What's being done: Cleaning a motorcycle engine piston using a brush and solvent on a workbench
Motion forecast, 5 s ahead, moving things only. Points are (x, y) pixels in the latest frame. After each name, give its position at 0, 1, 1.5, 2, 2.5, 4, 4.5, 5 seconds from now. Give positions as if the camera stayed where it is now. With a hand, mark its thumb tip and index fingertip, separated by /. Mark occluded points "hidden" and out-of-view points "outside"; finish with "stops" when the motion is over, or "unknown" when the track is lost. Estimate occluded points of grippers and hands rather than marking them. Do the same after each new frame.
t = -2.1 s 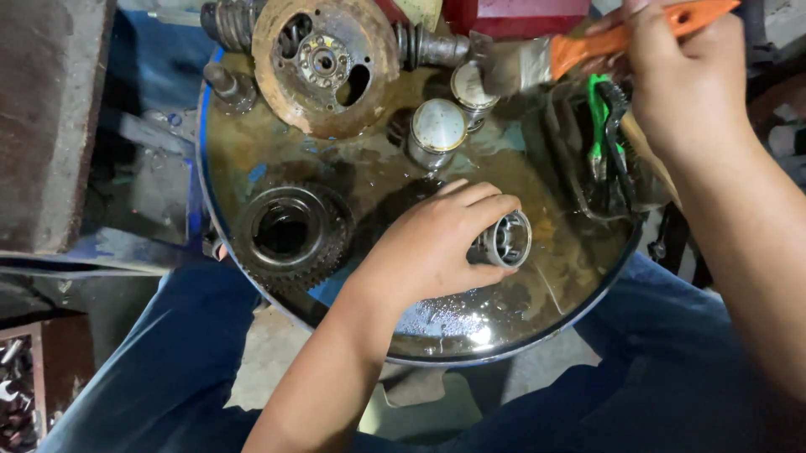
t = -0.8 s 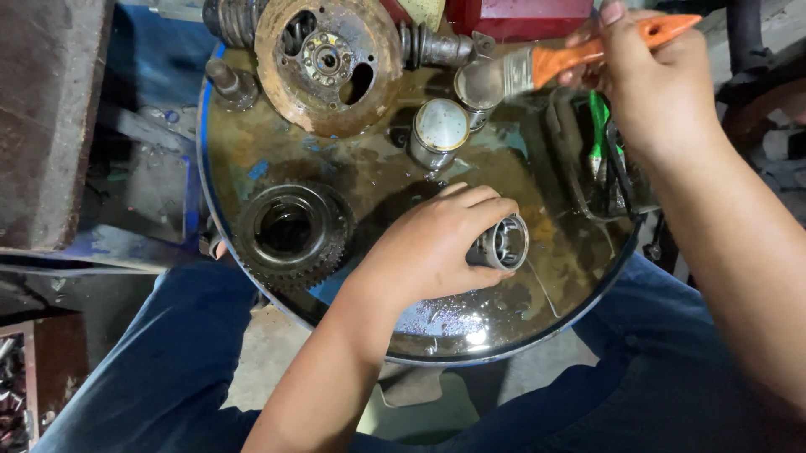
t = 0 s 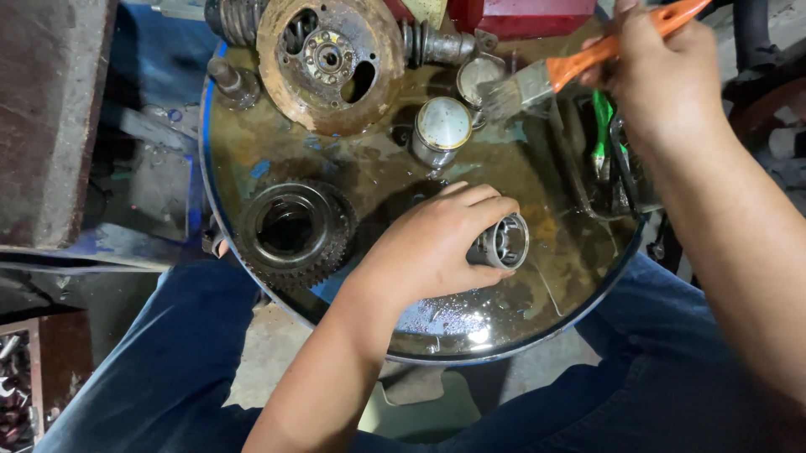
orange-handled paintbrush: (582, 63) (568, 65) (589, 54) (619, 30) (644, 26) (620, 46) (646, 86) (651, 29)
right hand: (624, 1)/(612, 27) (607, 3)/(583, 40) outside/(614, 31) outside/(658, 10) outside/(677, 12) (658, 4)/(635, 39) (662, 37)/(671, 79) outside/(693, 6)

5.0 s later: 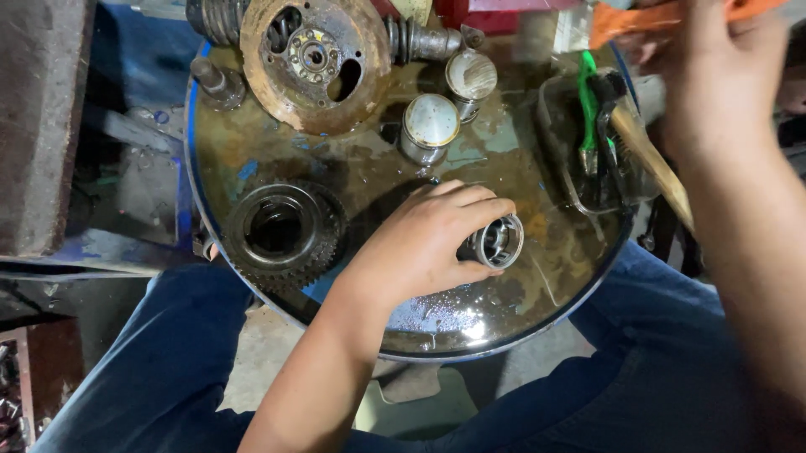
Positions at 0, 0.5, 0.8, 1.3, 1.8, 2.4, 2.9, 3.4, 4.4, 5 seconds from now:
orange-handled paintbrush: (636, 21) (526, 85) (534, 79) (551, 66) (528, 70) (536, 59) (561, 60) (535, 92) (517, 91) (555, 64)
right hand: outside (562, 72)/(539, 74) (571, 67)/(547, 71) (589, 58)/(565, 58) (567, 63)/(545, 67) (567, 45)/(542, 49) (604, 50)/(570, 51) (569, 94)/(556, 87) (543, 107)/(534, 89) (585, 80)/(577, 64)

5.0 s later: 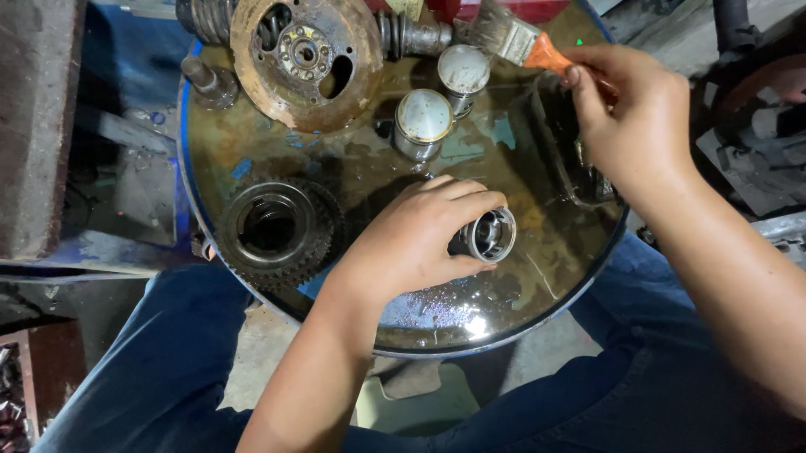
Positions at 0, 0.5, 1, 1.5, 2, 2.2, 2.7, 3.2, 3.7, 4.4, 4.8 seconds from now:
orange-handled paintbrush: (548, 55) (533, 87) (549, 82) (536, 82) (531, 87) (538, 64) (504, 97) (513, 56) (513, 66) (534, 73) (617, 62)
right hand: (578, 71)/(570, 55) (560, 100)/(548, 82) (577, 99)/(564, 85) (564, 98)/(548, 79) (562, 102)/(546, 85) (567, 81)/(554, 64) (530, 112)/(519, 93) (542, 72)/(529, 64) (546, 82)/(532, 66) (556, 90)/(540, 79) (654, 79)/(632, 52)

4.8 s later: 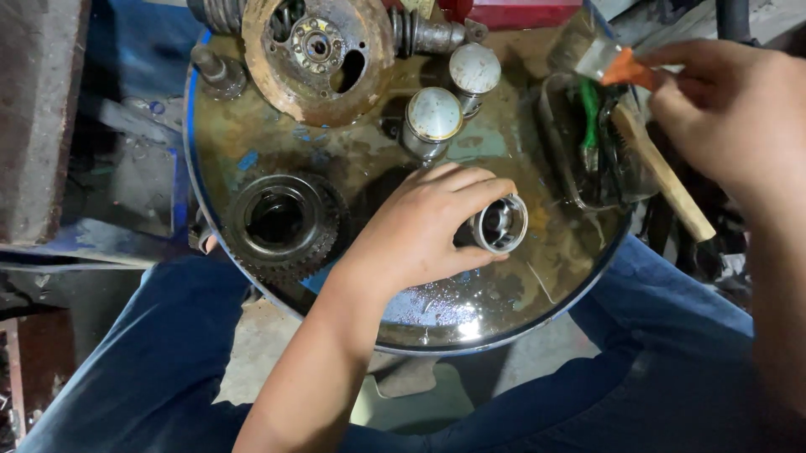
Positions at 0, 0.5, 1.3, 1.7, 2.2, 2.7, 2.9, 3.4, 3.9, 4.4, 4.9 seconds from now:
orange-handled paintbrush: (626, 69) (605, 128) (686, 127) (635, 182) (607, 201) (576, 225) (582, 210) (602, 185) (611, 176) (597, 172) (588, 181)
hollow silver piston: (495, 224) (496, 221) (488, 189) (487, 188) (462, 166) (479, 197) (476, 198) (467, 187) (468, 178) (481, 170) (459, 164)
left hand: (502, 257)/(511, 190) (504, 253)/(513, 186) (504, 223)/(501, 153) (505, 219)/(503, 157) (490, 184)/(468, 132) (501, 208)/(496, 163) (494, 203)/(496, 164) (479, 180)/(480, 146) (497, 200)/(479, 143) (516, 207)/(492, 139) (488, 171)/(463, 131)
right hand: (662, 87)/(642, 60) (630, 138)/(627, 128) (721, 133)/(711, 139) (667, 206)/(661, 183) (636, 228)/(624, 197) (610, 243)/(589, 217) (613, 232)/(595, 206) (633, 209)/(623, 184) (638, 199)/(633, 178) (622, 195)/(621, 184) (618, 207)/(605, 188)

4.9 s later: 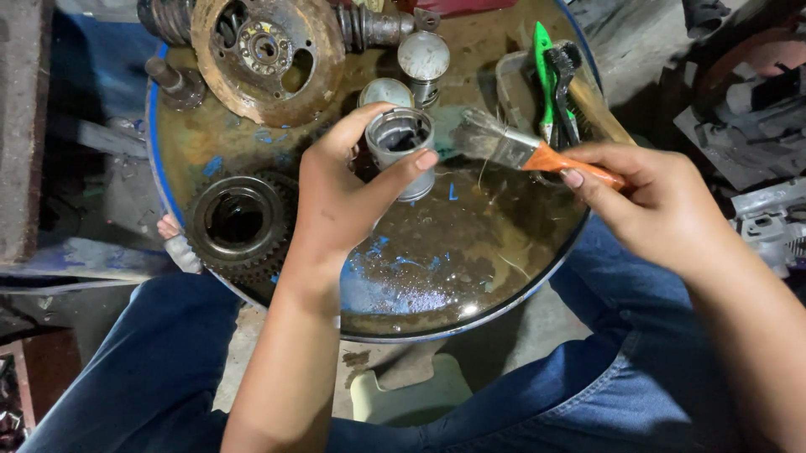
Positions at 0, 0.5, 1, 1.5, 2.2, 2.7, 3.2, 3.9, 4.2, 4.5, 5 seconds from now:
orange-handled paintbrush: (542, 157) (493, 189) (563, 150) (558, 124) (563, 113) (542, 123) (532, 119) (577, 91) (577, 105) (537, 151) (556, 149)
hollow silver piston: (403, 151) (387, 149) (385, 144) (410, 146) (431, 166) (432, 169) (431, 173) (411, 156) (414, 158) (419, 163) (428, 173)
left hand: (429, 155)/(405, 118) (406, 137)/(395, 117) (400, 136)/(387, 103) (440, 169)/(416, 123) (462, 200)/(436, 129) (462, 205)/(435, 132) (462, 209)/(437, 137) (448, 179)/(414, 123) (449, 183)/(415, 126) (453, 191)/(417, 121) (455, 193)/(437, 141)
right hand: (571, 180)/(559, 163) (528, 216)/(512, 179) (594, 172)/(585, 144) (585, 153)/(571, 119) (591, 133)/(581, 113) (563, 149)/(548, 125) (543, 137)/(541, 121) (604, 118)/(598, 92) (608, 133)/(597, 108) (580, 178)/(575, 156) (597, 174)/(601, 140)

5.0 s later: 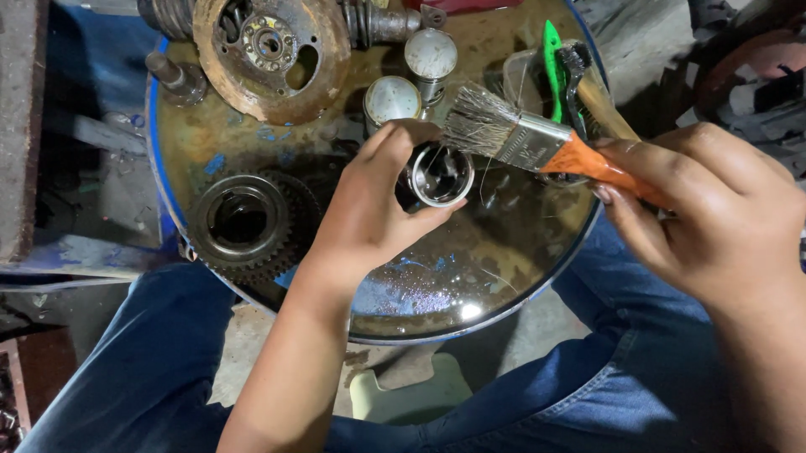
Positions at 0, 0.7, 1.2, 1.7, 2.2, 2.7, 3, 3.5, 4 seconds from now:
orange-handled paintbrush: (567, 152) (608, 139) (535, 184) (524, 200) (492, 201) (511, 189) (490, 204) (503, 195) (514, 182)
hollow silver piston: (436, 175) (436, 175) (434, 171) (463, 196) (452, 187) (454, 186) (455, 189) (448, 187) (448, 187)
left hand: (464, 196)/(445, 143) (463, 197)/(446, 145) (453, 197)/(445, 135) (467, 232)/(478, 161) (473, 219)/(459, 149) (457, 221)/(464, 146) (475, 221)/(466, 154) (451, 224)/(461, 149) (459, 217)/(460, 148)
right hand: (608, 178)/(613, 143) (642, 163)/(656, 131) (560, 211)/(569, 174) (540, 203)/(535, 192) (495, 207)/(491, 191) (530, 180)/(512, 175) (499, 210)/(489, 199) (518, 186)/(502, 182) (545, 168)/(517, 175)

